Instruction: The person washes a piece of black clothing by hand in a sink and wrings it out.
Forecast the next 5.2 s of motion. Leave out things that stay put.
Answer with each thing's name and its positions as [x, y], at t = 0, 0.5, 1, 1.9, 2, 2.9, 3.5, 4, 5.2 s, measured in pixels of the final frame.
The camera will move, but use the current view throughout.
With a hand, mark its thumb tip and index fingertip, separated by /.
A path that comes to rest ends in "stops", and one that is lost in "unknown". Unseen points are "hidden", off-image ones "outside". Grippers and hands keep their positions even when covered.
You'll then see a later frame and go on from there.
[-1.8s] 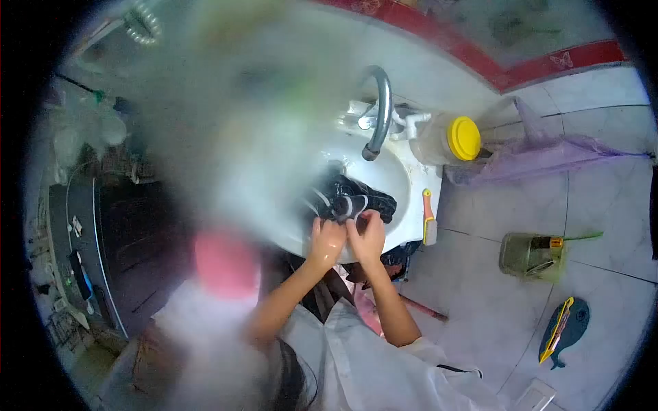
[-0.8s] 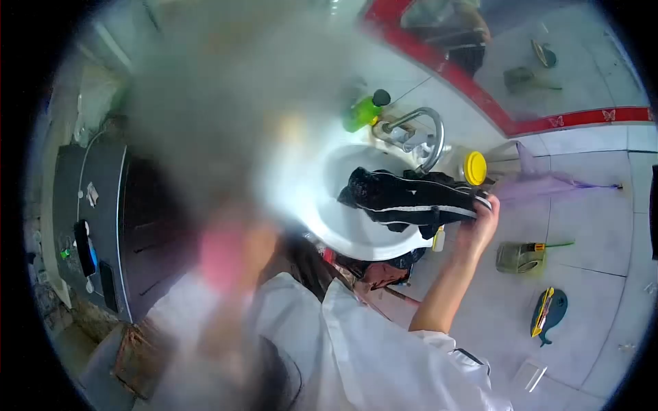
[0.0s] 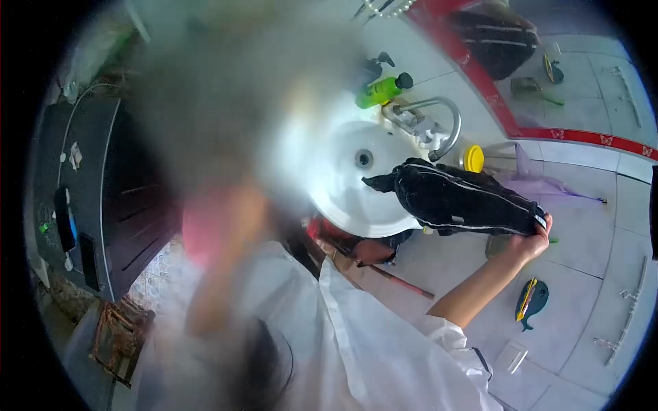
black shorts with white stripes: [454, 198] [428, 204] [424, 208] [413, 229] [421, 228] [437, 188] [433, 209] [450, 226] [454, 227]
left hand: [261, 197]/[266, 194] [268, 184]/[275, 178] [341, 217]/[347, 174] [391, 157]/[393, 151] [410, 158]/[411, 151] [431, 230]/[434, 190] [365, 204]/[365, 204] [401, 181]/[418, 177] [459, 246]/[468, 216]
right hand: [539, 220]/[546, 212] [511, 227]/[514, 219] [494, 232]/[504, 222] [466, 244]/[472, 234] [460, 242]/[465, 232] [462, 194]/[467, 180] [507, 245]/[511, 241] [479, 257]/[485, 257] [439, 248]/[455, 211]

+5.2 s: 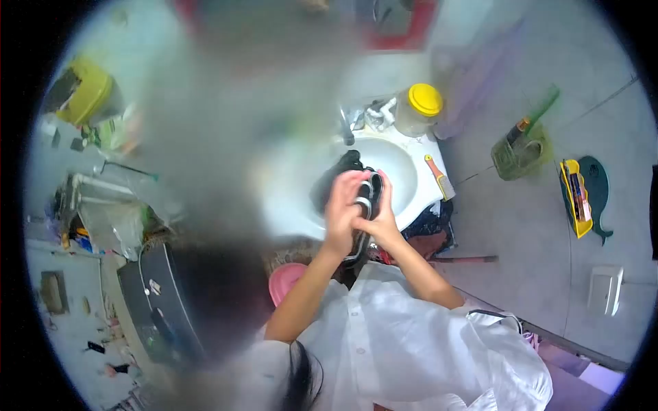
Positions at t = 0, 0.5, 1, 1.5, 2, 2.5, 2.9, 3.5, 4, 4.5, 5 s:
black shorts with white stripes: [358, 192] [377, 211] [340, 277] [323, 326] [340, 335] [337, 323] [353, 315] [362, 317] [357, 310] [350, 309] [351, 311]
left hand: [359, 208]/[361, 173] [338, 224]/[340, 220] [301, 300]/[319, 276] [305, 342]/[310, 322] [309, 352]/[320, 336] [322, 339]/[322, 327] unknown
right hand: [351, 222]/[379, 172] [402, 191]/[420, 165] [401, 283]/[391, 240] [348, 320]/[343, 306] [376, 335]/[373, 332] [389, 314]/[395, 299] [372, 322]/[366, 279] [373, 318]/[357, 297] [364, 319]/[369, 308] [347, 318]/[352, 313] [349, 310]/[341, 300]

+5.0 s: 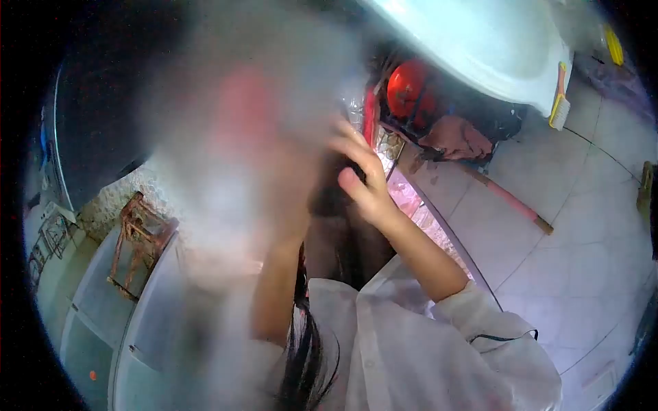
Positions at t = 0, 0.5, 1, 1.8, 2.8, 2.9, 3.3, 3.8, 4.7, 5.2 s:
black shorts with white stripes: [331, 180] [320, 227] [360, 159] [352, 205] [335, 142] [334, 187] [291, 189] [296, 158] [313, 217] [302, 197]
left hand: [305, 172]/[295, 177] [216, 151]/[191, 134] [335, 204]/[281, 176] [348, 202]/[353, 149] [346, 180]/[346, 171] [332, 157]/[338, 146] [276, 185]/[279, 152] [263, 178]/[240, 148] [314, 242]/[334, 233] [297, 209]/[307, 195]
right hand: [337, 177]/[320, 138] [321, 283]/[295, 197] [396, 149]/[398, 115] [339, 258]/[355, 188] [353, 199]/[347, 193] [350, 192]/[342, 187] [313, 197]/[276, 203] [337, 144]/[319, 137] [321, 324]/[321, 316] [297, 285]/[274, 272]

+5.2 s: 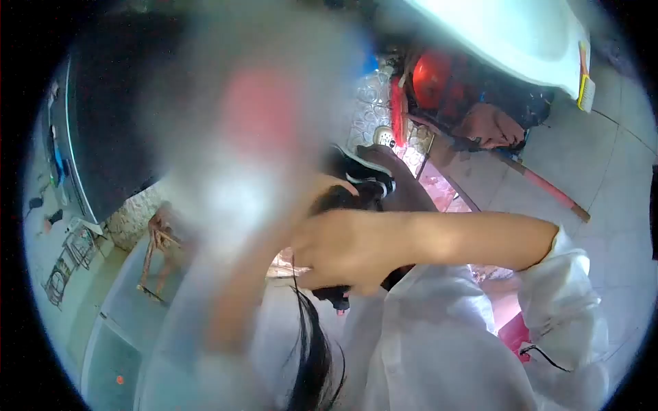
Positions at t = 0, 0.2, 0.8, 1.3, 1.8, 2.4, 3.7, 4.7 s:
black shorts with white stripes: [344, 195] [302, 228] [258, 225] [267, 225] [285, 200] [324, 175] [229, 212] [297, 174]
left hand: [339, 208]/[348, 193] [307, 193]/[310, 174] [214, 260]/[220, 205] [238, 287]/[237, 212] [161, 209]/[183, 160] [277, 123]/[318, 114] [170, 182]/[176, 185] [270, 135]/[303, 112]
right hand: [344, 289]/[319, 276] [307, 251]/[282, 199] [349, 125]/[316, 157] [360, 171]/[336, 176] [371, 186]/[386, 139] [342, 282]/[349, 276] [363, 133]/[283, 124] [376, 255]/[350, 259]

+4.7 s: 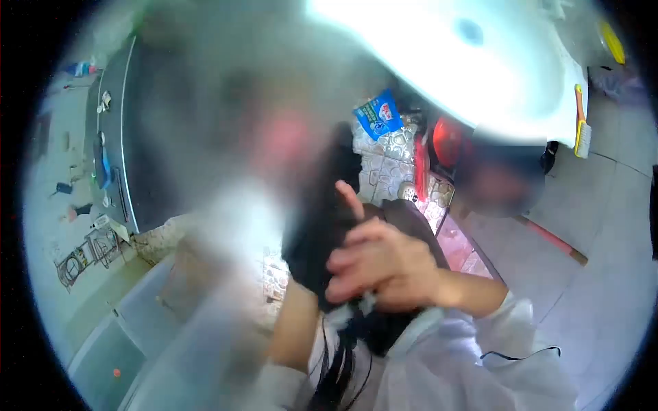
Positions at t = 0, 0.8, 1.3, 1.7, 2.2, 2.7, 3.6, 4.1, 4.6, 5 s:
black shorts with white stripes: [324, 231] [369, 222] [352, 243] [375, 199] [354, 213] [330, 240] [311, 279] [347, 272] [307, 232] [332, 257]
left hand: [308, 200]/[331, 187] [283, 197]/[286, 175] [340, 174]/[322, 156] [370, 161]/[350, 150] [326, 166]/[307, 167] [225, 227]/[207, 217] [229, 328]/[245, 280] [350, 349]/[363, 312] [203, 267]/[206, 236] [233, 230]/[248, 210]
right hand: [363, 282]/[348, 282] [437, 233]/[444, 197] [375, 355]/[378, 352] [353, 248]/[354, 245] [363, 259]/[362, 252] [394, 238]/[380, 207] [382, 210]/[374, 228] [383, 211]/[350, 212] [422, 192]/[404, 165] [406, 295]/[390, 278]

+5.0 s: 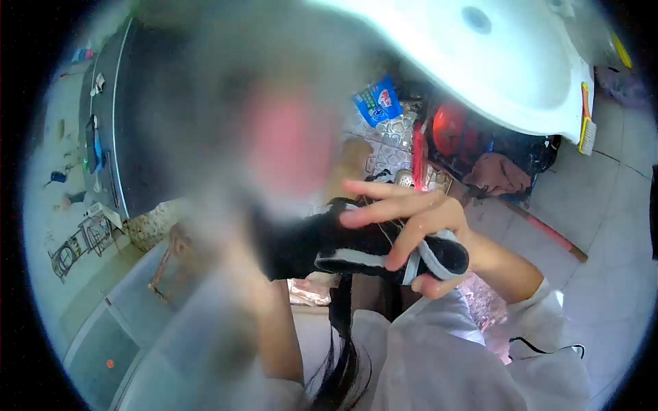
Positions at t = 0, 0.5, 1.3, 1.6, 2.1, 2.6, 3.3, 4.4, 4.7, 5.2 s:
black shorts with white stripes: [329, 241] [354, 225] [331, 204] [317, 202] [293, 228] [310, 229] [331, 249] [344, 217] [347, 210] [332, 198]
left hand: [223, 211]/[239, 191] [341, 165]/[327, 150] [295, 169]/[275, 170] [269, 180]/[246, 187] [260, 237]/[219, 233] [211, 223]/[203, 178] [298, 170]/[316, 171] [301, 163]/[300, 144] [317, 193]/[317, 171] [310, 206]/[297, 190]
right hand: [413, 284]/[395, 265] [362, 313]/[348, 307] [350, 262]/[343, 259] [349, 235]/[365, 185] [362, 201]/[346, 214] [400, 262]/[377, 264] [382, 277]/[372, 297] [403, 256]/[382, 263] [379, 243]/[384, 228] [374, 210]/[375, 180]

